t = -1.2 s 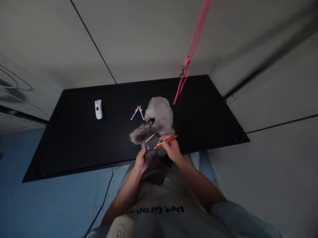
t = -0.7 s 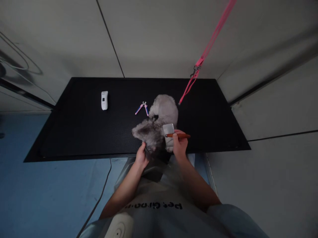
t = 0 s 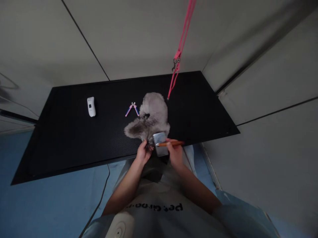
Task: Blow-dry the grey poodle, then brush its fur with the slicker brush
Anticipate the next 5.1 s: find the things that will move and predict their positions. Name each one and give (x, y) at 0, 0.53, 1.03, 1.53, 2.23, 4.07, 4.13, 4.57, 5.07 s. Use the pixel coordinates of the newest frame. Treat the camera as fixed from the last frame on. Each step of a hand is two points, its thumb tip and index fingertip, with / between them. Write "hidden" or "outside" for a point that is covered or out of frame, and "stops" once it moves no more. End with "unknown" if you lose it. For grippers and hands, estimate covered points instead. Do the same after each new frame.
slicker brush with wooden handle: (162, 144) (159, 142) (162, 134) (162, 129) (168, 130) (192, 147) (180, 149) (194, 148) (191, 147)
grey poodle: (153, 120) (154, 119) (154, 119) (152, 121) (153, 113) (159, 118) (158, 119) (159, 122) (161, 123)
left hand: (146, 138)/(149, 138) (149, 134)/(148, 137) (148, 142)/(149, 143) (154, 152)/(150, 160) (162, 141)/(159, 145) (173, 142)/(180, 132) (172, 143)/(181, 131) (175, 146)/(183, 131) (181, 145)/(183, 146)
right hand: (168, 143)/(167, 142) (168, 139)/(167, 139) (166, 130)/(164, 131) (163, 127)/(162, 127) (172, 122)/(172, 123) (200, 150)/(198, 148) (192, 150)/(192, 149) (201, 150)/(200, 149) unknown

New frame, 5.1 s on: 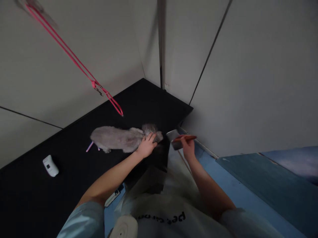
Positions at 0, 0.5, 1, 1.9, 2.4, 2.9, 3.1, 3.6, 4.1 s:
slicker brush with wooden handle: (155, 144) (151, 146) (160, 138) (148, 146) (158, 141) (149, 145) (170, 143) (161, 158) (174, 175)
grey poodle: (124, 139) (122, 137) (123, 137) (122, 138) (124, 136) (123, 134) (126, 135) (129, 135) (130, 136)
left hand: (153, 146)/(155, 146) (147, 136)/(141, 140) (146, 140)/(142, 142) (142, 142)/(139, 146) (147, 137)/(145, 139) (145, 136)/(142, 141) (148, 136)/(148, 137) (144, 149)/(149, 152) (149, 148)/(151, 147)

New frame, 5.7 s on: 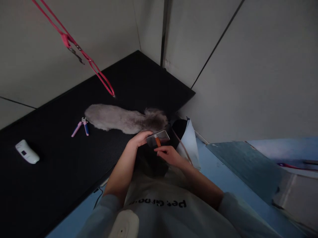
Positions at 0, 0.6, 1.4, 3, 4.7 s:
slicker brush with wooden handle: (158, 140) (167, 156) (131, 155) (137, 144) (136, 142)
grey poodle: (125, 120) (126, 121) (108, 129) (110, 130) (110, 128)
left hand: (154, 134)/(155, 135) (155, 133)/(158, 135) (126, 147)/(130, 145) (132, 149)/(135, 146) (130, 149)/(122, 144)
right hand: (159, 158)/(154, 157) (168, 170)/(165, 172) (141, 152)/(143, 150) (142, 138)/(142, 136) (140, 132)/(141, 130)

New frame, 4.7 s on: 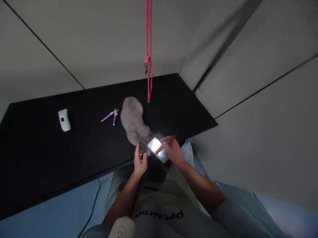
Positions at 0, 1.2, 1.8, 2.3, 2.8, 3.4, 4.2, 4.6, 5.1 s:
slicker brush with wooden handle: (159, 149) (161, 142) (161, 135) (159, 140) (160, 149) (161, 152) (163, 149) (163, 144) (162, 136)
right hand: (166, 141)/(166, 139) (164, 136)/(164, 135) (160, 131)/(160, 128) (160, 132)/(160, 130) (164, 137)/(164, 134) (166, 145)/(167, 141) (168, 142)/(168, 137) (166, 138)/(165, 132) (161, 134)/(160, 129)

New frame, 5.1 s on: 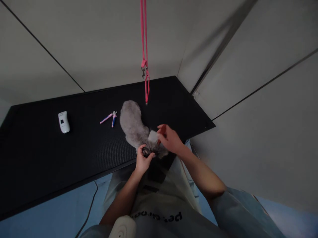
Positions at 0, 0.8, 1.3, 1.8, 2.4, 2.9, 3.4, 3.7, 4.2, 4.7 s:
slicker brush with wooden handle: (158, 138) (155, 138) (157, 144) (156, 157) (152, 153) (153, 139) (163, 137) (166, 136) (162, 138) (159, 147)
grey poodle: (136, 128) (135, 128) (135, 128) (135, 131) (135, 129) (138, 128) (142, 128) stops
left hand: (152, 153)/(145, 145) (152, 153)/(141, 141) (149, 151)/(142, 149) (142, 153)/(144, 154) (151, 157)/(145, 153) (152, 156)/(146, 151) (152, 153)/(150, 154) (152, 153)/(151, 153) (151, 154)/(150, 153) (149, 152)/(149, 149)
right hand: (157, 136)/(156, 130) (153, 131)/(154, 128) (156, 134)/(156, 135) (158, 143)/(158, 145) (154, 138)/(155, 136) (153, 135)/(154, 133) (162, 135)/(163, 132) (164, 135)/(164, 133) (161, 135)/(162, 133) (160, 140)/(161, 138)

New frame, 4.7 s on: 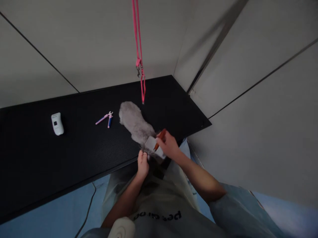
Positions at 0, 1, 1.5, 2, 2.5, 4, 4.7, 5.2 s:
slicker brush with wooden handle: (157, 146) (158, 146) (158, 146) (152, 153) (153, 155) (159, 150) (162, 143) (157, 147)
left hand: (146, 151)/(147, 149) (140, 157)/(141, 154) (144, 157)/(144, 154) (144, 156)/(145, 155) (146, 154)/(146, 153) (148, 153)/(147, 153) (152, 154)/(149, 154) (153, 155)/(149, 153)
right hand: (158, 139)/(159, 137) (158, 146)/(159, 142) (161, 143)/(161, 140) (157, 144)/(157, 141) (160, 145)/(160, 141) (166, 142)/(166, 139) (165, 138)/(165, 136) (161, 136)/(161, 135)

